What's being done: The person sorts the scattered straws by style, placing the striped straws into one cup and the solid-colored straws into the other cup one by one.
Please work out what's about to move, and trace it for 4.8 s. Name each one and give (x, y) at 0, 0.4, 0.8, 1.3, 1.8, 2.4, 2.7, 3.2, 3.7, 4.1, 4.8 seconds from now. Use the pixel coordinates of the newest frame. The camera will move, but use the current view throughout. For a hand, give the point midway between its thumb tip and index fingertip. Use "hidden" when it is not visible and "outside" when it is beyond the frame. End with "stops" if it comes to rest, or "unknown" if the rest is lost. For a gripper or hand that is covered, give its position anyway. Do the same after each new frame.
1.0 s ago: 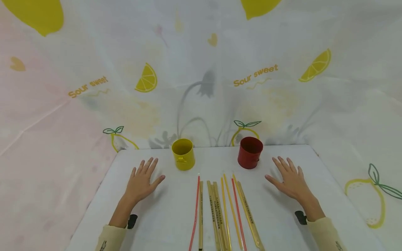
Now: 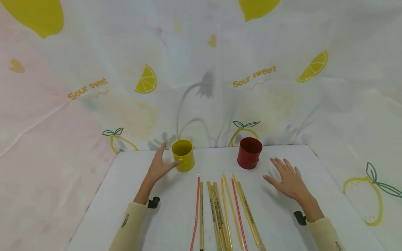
brown paper-wrapped straw: (250, 214) (250, 214) (250, 214) (250, 214) (250, 214) (250, 214) (250, 214) (252, 215) (249, 199) (233, 178) (208, 135)
left hand: (169, 152) (175, 151) stops
right hand: (265, 169) (265, 170) (264, 172) (259, 176) (250, 185) (244, 197) (241, 199) (242, 200) (240, 185) (227, 162) (208, 130)

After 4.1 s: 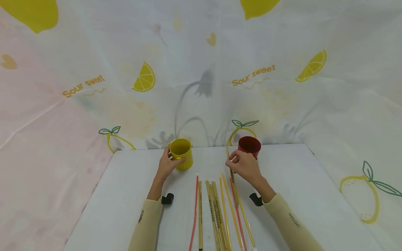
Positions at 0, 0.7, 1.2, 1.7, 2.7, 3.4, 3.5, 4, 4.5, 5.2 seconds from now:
brown paper-wrapped straw: (232, 177) (207, 134) (198, 135) (195, 137) (187, 150) stops
right hand: (226, 161) (208, 129) (201, 128) (196, 132) (188, 152) (194, 167) (195, 169) (205, 183) (211, 191) (210, 191)

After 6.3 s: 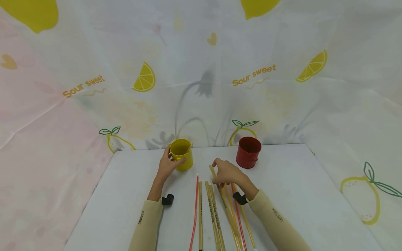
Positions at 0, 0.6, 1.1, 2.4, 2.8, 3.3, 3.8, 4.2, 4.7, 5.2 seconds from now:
brown paper-wrapped straw: (224, 203) (214, 171) (207, 148) (192, 146) (189, 149) stops
right hand: (210, 175) (210, 151) (207, 140) (194, 143) (192, 146) (191, 147) (193, 150) (193, 155) (197, 170) (203, 179)

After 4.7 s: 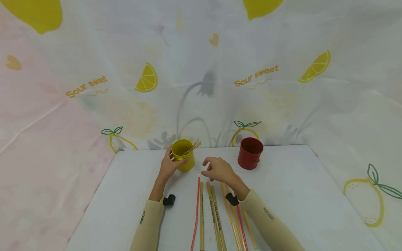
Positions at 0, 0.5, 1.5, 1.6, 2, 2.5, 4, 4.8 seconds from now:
brown paper-wrapped straw: (219, 218) (219, 218) (218, 217) (218, 217) (219, 218) (224, 217) (215, 174) (207, 146)
right hand: (199, 170) (204, 180) (212, 198) (213, 198) (213, 199) (214, 198) (211, 154) (210, 137)

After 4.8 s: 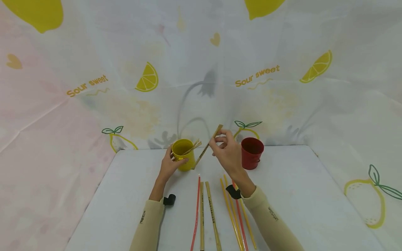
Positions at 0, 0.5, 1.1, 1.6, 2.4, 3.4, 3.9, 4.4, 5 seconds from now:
brown paper-wrapped straw: (207, 146) (204, 140) (198, 145) (195, 145) stops
right hand: (210, 138) (211, 136) (202, 141) (197, 143) (195, 148) (201, 161) (201, 177) (203, 189) (205, 198)

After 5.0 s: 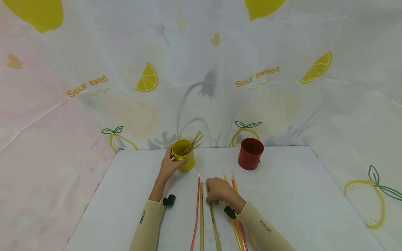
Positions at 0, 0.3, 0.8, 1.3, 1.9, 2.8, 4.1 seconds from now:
brown paper-wrapped straw: (213, 215) (213, 215) (216, 216) (216, 211) (214, 196) (202, 151) (196, 143)
right hand: (205, 198) (205, 198) (206, 198) (207, 190) (206, 176) (203, 143) (198, 142)

